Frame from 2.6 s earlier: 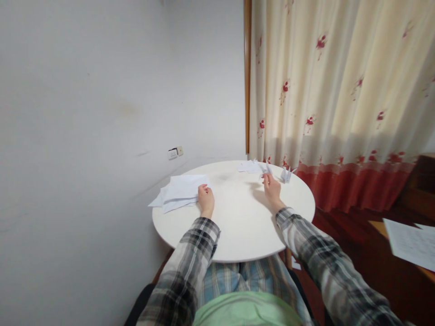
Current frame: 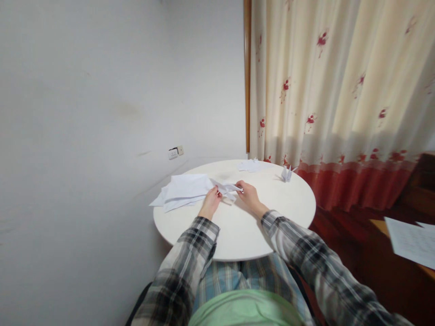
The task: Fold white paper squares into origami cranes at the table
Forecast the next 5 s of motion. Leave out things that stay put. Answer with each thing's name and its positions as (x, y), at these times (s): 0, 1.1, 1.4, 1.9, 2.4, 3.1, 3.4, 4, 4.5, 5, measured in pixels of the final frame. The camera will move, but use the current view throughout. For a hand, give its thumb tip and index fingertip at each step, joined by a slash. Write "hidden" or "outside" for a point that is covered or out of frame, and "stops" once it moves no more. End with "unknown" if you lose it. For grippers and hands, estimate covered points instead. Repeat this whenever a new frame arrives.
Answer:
left hand: (218, 184)/(219, 188) (223, 200)/(224, 197) unknown

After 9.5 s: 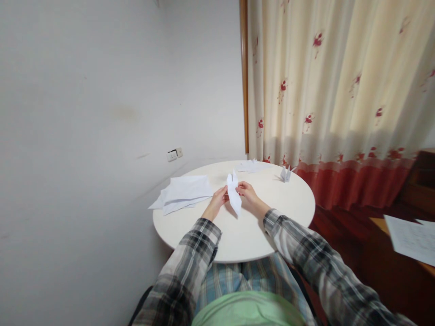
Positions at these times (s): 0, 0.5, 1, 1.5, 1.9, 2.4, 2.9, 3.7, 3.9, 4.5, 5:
left hand: (229, 186)/(233, 188) (228, 185)/(230, 187) (216, 182)/(219, 187) (230, 189)/(231, 189) (231, 188)/(235, 190) (229, 190)/(228, 189) (232, 191)/(231, 187) (232, 192)/(229, 189) (232, 193)/(230, 190) (230, 191)/(227, 189) (226, 189)/(224, 185)
right hand: (236, 190)/(238, 188) (235, 193)/(234, 191) (234, 199)/(232, 198) (237, 187)/(236, 185) (236, 190)/(236, 188) (236, 190)/(239, 187) (236, 190)/(235, 186) stops

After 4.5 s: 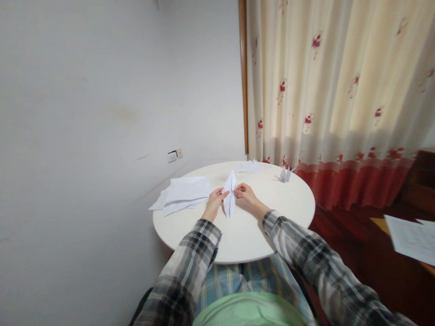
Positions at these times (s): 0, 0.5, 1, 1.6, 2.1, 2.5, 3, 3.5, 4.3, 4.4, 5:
right hand: (234, 191)/(237, 190) (237, 192)/(235, 190) (234, 195)/(232, 187) (239, 182)/(239, 181) (235, 189)/(234, 190) (235, 189)/(240, 193) (233, 190)/(235, 192) (232, 192)/(234, 193) (234, 194)/(236, 196) (234, 193)/(236, 196) (233, 192)/(233, 192)

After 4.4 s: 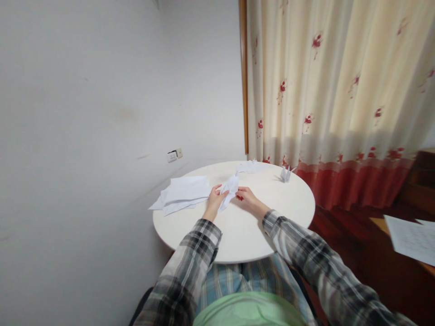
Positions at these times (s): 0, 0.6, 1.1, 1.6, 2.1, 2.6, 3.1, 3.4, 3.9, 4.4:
white origami paper: (230, 190) (231, 191) (231, 192) (230, 193) (230, 192) (236, 185) stops
left hand: (229, 190)/(223, 186) (230, 189)/(226, 189) (227, 191)/(221, 191) (231, 194)/(230, 189) (231, 193)/(229, 186) (235, 194)/(232, 186) (229, 191)/(229, 188) (227, 190)/(228, 188) (226, 191)/(229, 189) (228, 192)/(231, 191)
right hand: (234, 193)/(237, 196) (233, 192)/(233, 192) (235, 191)/(242, 189) (234, 194)/(232, 189) (233, 197)/(232, 185) (239, 189)/(241, 179) (239, 186)/(243, 179) (238, 187)/(243, 179) (243, 182)/(243, 181) (244, 184)/(246, 179)

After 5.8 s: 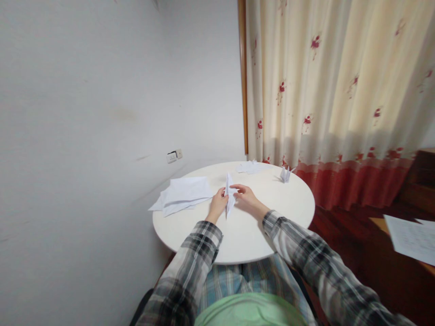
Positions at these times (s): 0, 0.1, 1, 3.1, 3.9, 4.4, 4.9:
right hand: (236, 195)/(230, 189) (236, 195)/(231, 194) (243, 182)/(240, 186) (245, 182)/(246, 186) (240, 189)/(237, 182) (239, 202)/(240, 188) unknown

